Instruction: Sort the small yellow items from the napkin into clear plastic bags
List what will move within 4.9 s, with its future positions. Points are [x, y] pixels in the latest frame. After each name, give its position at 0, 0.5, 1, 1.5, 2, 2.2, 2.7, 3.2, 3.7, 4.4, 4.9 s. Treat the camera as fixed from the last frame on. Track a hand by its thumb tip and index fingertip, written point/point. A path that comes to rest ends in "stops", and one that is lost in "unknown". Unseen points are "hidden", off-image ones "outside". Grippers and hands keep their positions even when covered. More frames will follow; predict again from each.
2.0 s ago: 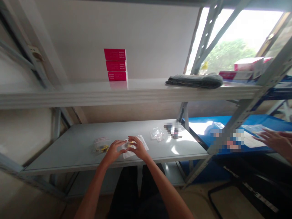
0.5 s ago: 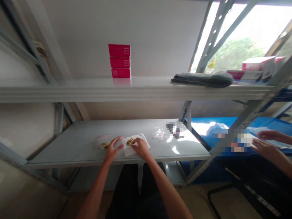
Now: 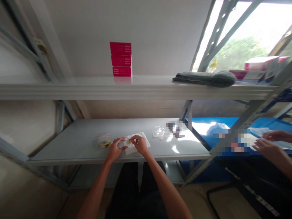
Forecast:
small clear zip bag: [124, 143] [121, 141] [123, 142] [123, 143] [125, 143] [124, 144] [123, 143] [126, 144] [116, 143] [125, 144] [125, 145]
left hand: [128, 146]/[125, 138] [123, 141]/[121, 136] [126, 144]/[123, 138] [127, 146]/[125, 140] [128, 146]/[125, 140] [127, 146]/[126, 140] [127, 146]/[124, 140] [129, 148]/[127, 140] [119, 139]/[119, 136] [125, 144]/[124, 138] [125, 145]/[124, 139]
right hand: [132, 141]/[130, 141] [140, 139]/[136, 138] [138, 140]/[135, 138] [138, 139]/[136, 138] [134, 140]/[131, 141] [129, 142]/[127, 143] [135, 142]/[134, 142] [132, 142]/[131, 142] [135, 143]/[132, 142] [132, 138]/[130, 135] [129, 141]/[126, 137]

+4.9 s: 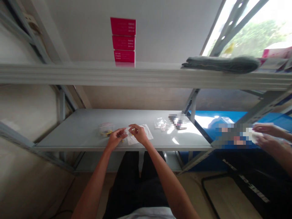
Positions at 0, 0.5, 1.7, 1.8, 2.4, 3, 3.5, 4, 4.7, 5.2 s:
small clear zip bag: [127, 134] [123, 134] [125, 135] [125, 136] [130, 135] [132, 135] [132, 138] stops
left hand: [127, 135]/[126, 129] [126, 133]/[124, 127] [126, 134]/[125, 128] [125, 132]/[124, 128] [127, 131]/[128, 131] [131, 129]/[130, 130] [132, 131]/[132, 133] stops
right hand: [130, 131]/[128, 127] [134, 134]/[132, 132] [128, 131]/[127, 134] [128, 132]/[127, 134] [135, 131]/[133, 132] [135, 131]/[134, 131] [133, 132]/[133, 134] stops

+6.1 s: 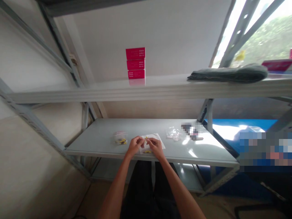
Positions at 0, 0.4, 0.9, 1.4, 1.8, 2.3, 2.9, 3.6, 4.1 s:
small clear zip bag: [146, 147] [124, 140] [122, 138] stops
small clear zip bag: hidden hidden hidden [175, 134] [145, 139] [138, 140] stops
left hand: [144, 140]/[143, 142] [125, 133]/[124, 133] [129, 137]/[129, 136] [130, 138]/[124, 130] [142, 141]/[143, 132] [142, 143]/[139, 134] stops
right hand: [147, 140]/[146, 142] [149, 139]/[147, 142] [172, 135]/[172, 131] [174, 131]/[182, 124] [149, 141]/[146, 137] [148, 142]/[145, 139] [144, 140]/[143, 140] [144, 141]/[140, 139] [144, 140]/[143, 141]

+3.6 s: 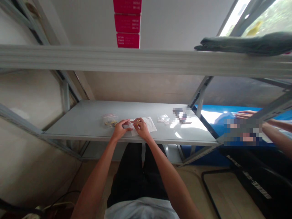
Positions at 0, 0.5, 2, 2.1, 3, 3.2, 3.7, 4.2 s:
small clear zip bag: [129, 125] [129, 124] [122, 123] [121, 123] [134, 126] [132, 124] [128, 126] [133, 128]
left hand: [132, 128]/[130, 120] [132, 126]/[129, 118] [127, 123]/[125, 116] [126, 123]/[125, 116] [140, 129]/[138, 121] [136, 125]/[132, 118] [129, 120]/[129, 118] [134, 124]/[134, 123]
right hand: [135, 124]/[131, 122] [135, 123]/[134, 124] [142, 123]/[140, 123] [142, 123]/[141, 123] [138, 124]/[136, 125] [143, 121]/[140, 121] [142, 124]/[140, 125] [137, 125]/[136, 126]

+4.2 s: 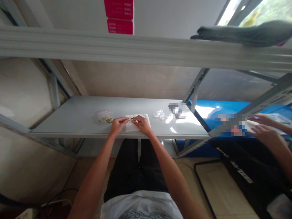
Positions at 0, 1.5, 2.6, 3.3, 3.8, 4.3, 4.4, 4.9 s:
small clear zip bag: [128, 124] [128, 125] [127, 126] [127, 121] [123, 119] [127, 119] stops
left hand: [129, 120]/[129, 119] [129, 120]/[130, 119] [131, 122]/[131, 118] [127, 118]/[128, 117] [122, 116]/[121, 116] [125, 117]/[125, 117] stops
right hand: [132, 121]/[132, 122] [136, 119]/[134, 120] [133, 122]/[132, 122] [134, 120]/[134, 120] [134, 121]/[133, 120] [136, 114]/[134, 115] [135, 115]/[133, 116] [132, 118]/[131, 121]

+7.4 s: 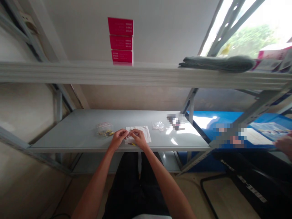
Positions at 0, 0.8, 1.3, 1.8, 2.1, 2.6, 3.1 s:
small clear zip bag: [130, 138] [128, 138] [129, 140] [115, 134] [108, 129] [110, 131] [109, 128]
small clear zip bag: hidden hidden hidden hidden [156, 125] [158, 126] [133, 130]
left hand: [128, 132]/[128, 134] [128, 132]/[127, 134] [130, 134]/[129, 134] [118, 127]/[117, 128] [106, 123]/[104, 121] [114, 130]/[110, 122] [134, 137]/[133, 128]
right hand: [130, 133]/[129, 136] [131, 132]/[130, 137] [131, 132]/[131, 139] [138, 128]/[134, 135] [157, 126]/[156, 122] [158, 127]/[156, 127] [135, 130]/[132, 128]

